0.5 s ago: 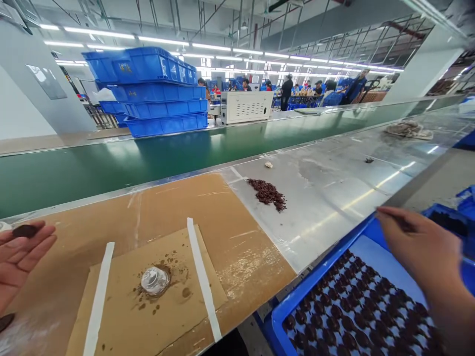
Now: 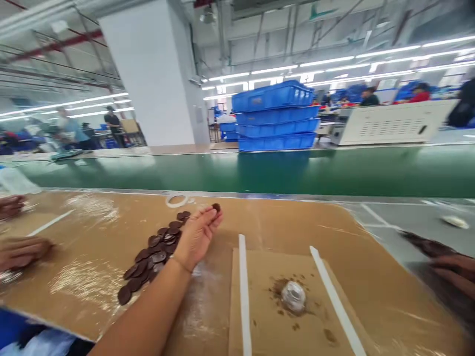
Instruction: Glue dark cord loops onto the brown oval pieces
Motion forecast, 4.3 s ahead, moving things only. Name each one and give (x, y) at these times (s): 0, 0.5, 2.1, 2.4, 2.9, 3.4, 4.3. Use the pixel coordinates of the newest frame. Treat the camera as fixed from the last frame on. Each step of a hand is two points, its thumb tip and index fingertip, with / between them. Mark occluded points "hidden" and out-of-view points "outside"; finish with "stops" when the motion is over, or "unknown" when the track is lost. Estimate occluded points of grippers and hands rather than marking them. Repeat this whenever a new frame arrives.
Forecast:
brown oval piece: (216, 208) (213, 219) (215, 219) (220, 221) (237, 230) (267, 239) (255, 232)
dark cord loop: hidden hidden (343, 225) (338, 223) (325, 228) (283, 238) (270, 225)
left hand: (215, 210)/(209, 208) (213, 215)/(208, 212) (224, 223)/(210, 218) (232, 227)/(224, 217) (251, 235)/(240, 225) (275, 251)/(271, 232) (264, 243)/(255, 222)

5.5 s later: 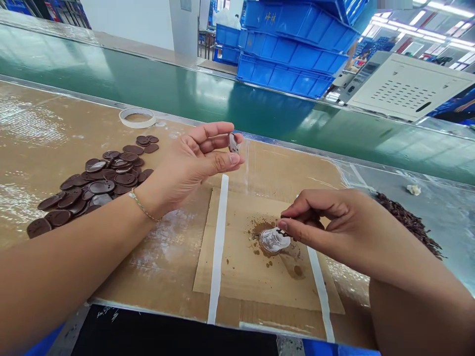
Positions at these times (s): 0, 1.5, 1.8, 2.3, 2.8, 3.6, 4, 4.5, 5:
brown oval piece: (233, 144) (276, 195) (278, 201) (277, 200) (269, 200) stops
dark cord loop: (284, 230) (315, 194) (298, 199) (283, 202) (277, 201) stops
left hand: (242, 161)/(236, 133) (291, 217)/(281, 181) (288, 227)/(286, 185) (289, 231)/(284, 186) (283, 217)/(271, 189) (282, 216)/(275, 192) stops
right hand: (279, 221)/(285, 229) (321, 183)/(324, 177) (295, 190)/(297, 189) (285, 200)/(286, 196) (278, 194)/(281, 210) (277, 193)/(278, 213) (276, 193)/(276, 214) (276, 192)/(277, 211) (277, 192)/(279, 210)

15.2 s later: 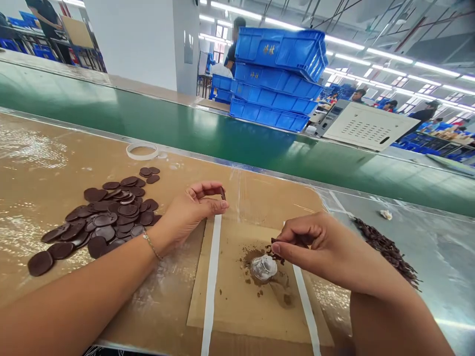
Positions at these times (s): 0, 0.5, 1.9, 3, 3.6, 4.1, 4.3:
brown oval piece: (223, 195) (223, 195) (226, 199) (249, 222) (248, 224) stops
dark cord loop: (277, 250) (270, 255) (270, 257) (265, 217) (256, 223) (251, 224) (251, 225)
left hand: (232, 204)/(220, 187) (234, 209)/(223, 189) (235, 213)/(225, 190) (256, 239)/(250, 211) (254, 249)/(249, 212) (254, 248)/(247, 213) (252, 242)/(245, 213)
right hand: (270, 246)/(281, 262) (266, 254)/(281, 267) (272, 260)/(282, 270) (269, 213)/(263, 218) (260, 221)/(254, 227) (257, 222)/(253, 232) (255, 222)/(252, 236)

